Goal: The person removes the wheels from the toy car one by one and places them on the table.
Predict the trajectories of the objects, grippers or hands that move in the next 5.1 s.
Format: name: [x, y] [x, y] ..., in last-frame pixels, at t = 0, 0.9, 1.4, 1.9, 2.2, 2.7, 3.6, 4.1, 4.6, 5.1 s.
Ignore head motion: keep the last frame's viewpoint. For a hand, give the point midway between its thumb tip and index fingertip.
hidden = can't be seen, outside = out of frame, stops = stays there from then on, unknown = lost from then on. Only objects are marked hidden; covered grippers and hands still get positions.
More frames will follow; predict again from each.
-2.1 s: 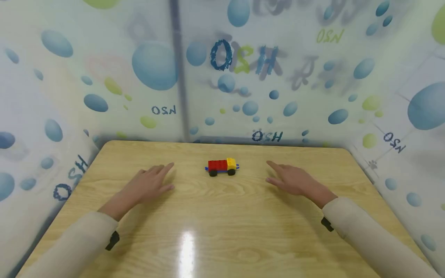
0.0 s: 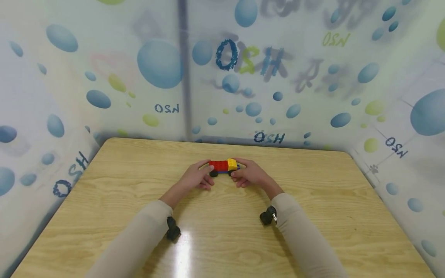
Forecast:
red, yellow and blue toy car: [223, 166] [224, 169] [226, 167] [226, 167] [227, 170] [229, 175] stops
black toy wheel: [231, 173] [232, 174] [235, 172] [237, 171] [238, 173] [242, 175] [245, 177] [247, 175] [248, 175] [243, 177]
black toy wheel: [213, 174] [216, 181] [218, 180] [223, 185] [224, 190] [226, 200] [227, 202] [230, 201] [227, 202] [223, 203]
left hand: [208, 163] [211, 168] [214, 163] [224, 169] [229, 174] [232, 178] [236, 183] [235, 182] [233, 183] [234, 189]
right hand: [228, 166] [228, 166] [230, 163] [232, 162] [234, 163] [238, 167] [237, 185] [238, 182] [238, 181] [236, 186]

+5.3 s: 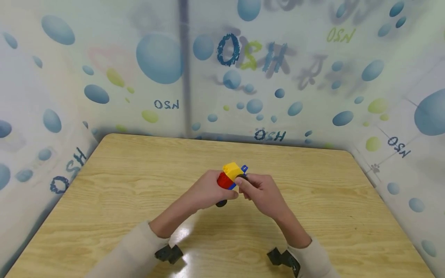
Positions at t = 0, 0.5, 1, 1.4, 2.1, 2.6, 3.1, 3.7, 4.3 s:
red, yellow and blue toy car: [229, 176] [229, 176] [231, 176] [224, 171] [221, 168] [224, 174] [225, 171] [230, 171] [230, 172]
black toy wheel: [243, 178] [243, 178] [244, 180] [247, 176] [256, 176] stops
black toy wheel: [221, 203] [224, 202] hidden hidden [221, 189] [222, 196] [226, 193] [231, 193] [231, 191]
left hand: [232, 190] [228, 188] [227, 185] [217, 177] [225, 174] [228, 179] [229, 176] [235, 177] [235, 178]
right hand: [235, 186] [234, 185] [236, 187] [239, 184] [252, 179] [252, 182] [249, 185] [229, 198] [224, 200]

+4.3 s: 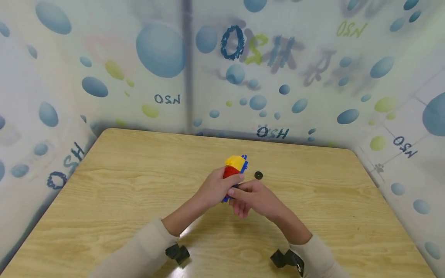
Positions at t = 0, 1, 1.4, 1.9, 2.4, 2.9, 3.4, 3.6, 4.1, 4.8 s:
red, yellow and blue toy car: [233, 170] [235, 170] [235, 168] [225, 165] [226, 173] [221, 173] [226, 179] [227, 182] [230, 183] [234, 176]
black toy wheel: [234, 190] [237, 188] [238, 187] [239, 185] [259, 175] [270, 175] stops
black toy wheel: hidden hidden hidden hidden hidden hidden hidden hidden [229, 199] [238, 191]
left hand: [238, 177] [239, 176] [237, 175] [228, 170] [228, 166] [223, 168] [226, 173] [226, 171] [226, 173] [227, 164]
right hand: [226, 199] [230, 194] [231, 196] [235, 197] [257, 179] [266, 177] [265, 178] [265, 180] [266, 178] [244, 190]

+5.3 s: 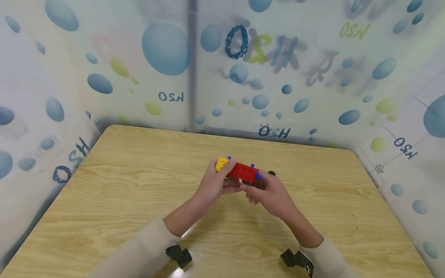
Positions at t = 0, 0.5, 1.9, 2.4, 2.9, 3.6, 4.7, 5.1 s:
red, yellow and blue toy car: [238, 171] [238, 178] [237, 195] [235, 181] [231, 179] [232, 180] [234, 176] [237, 179]
black toy wheel: [247, 182] [253, 181] [256, 186] [254, 182] [278, 166] [282, 176] stops
black toy wheel: hidden [231, 194] [238, 213] [235, 198] [233, 195] [234, 196] [239, 191] [238, 195]
left hand: [229, 161] [232, 171] [247, 186] [239, 175] [235, 171] [236, 170] [234, 164] [235, 166]
right hand: [239, 184] [247, 189] [248, 195] [248, 190] [273, 171] [278, 178] [255, 186] [237, 199]

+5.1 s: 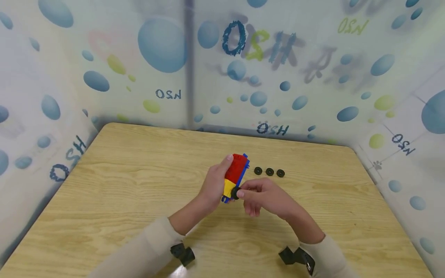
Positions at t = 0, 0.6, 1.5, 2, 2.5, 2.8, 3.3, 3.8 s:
red, yellow and blue toy car: [235, 176] [233, 174] [225, 166] [221, 169] [219, 160] [220, 151] [219, 148] [219, 152]
black toy wheel: [236, 192] [234, 190] [256, 177] [280, 167] [293, 170] [293, 173] [289, 176] [289, 175]
left hand: [232, 163] [227, 164] [220, 158] [222, 158] [219, 158] [220, 151] [220, 148] [217, 154]
right hand: [235, 196] [228, 197] [248, 185] [277, 170] [289, 171] [289, 174] [288, 177] [286, 173]

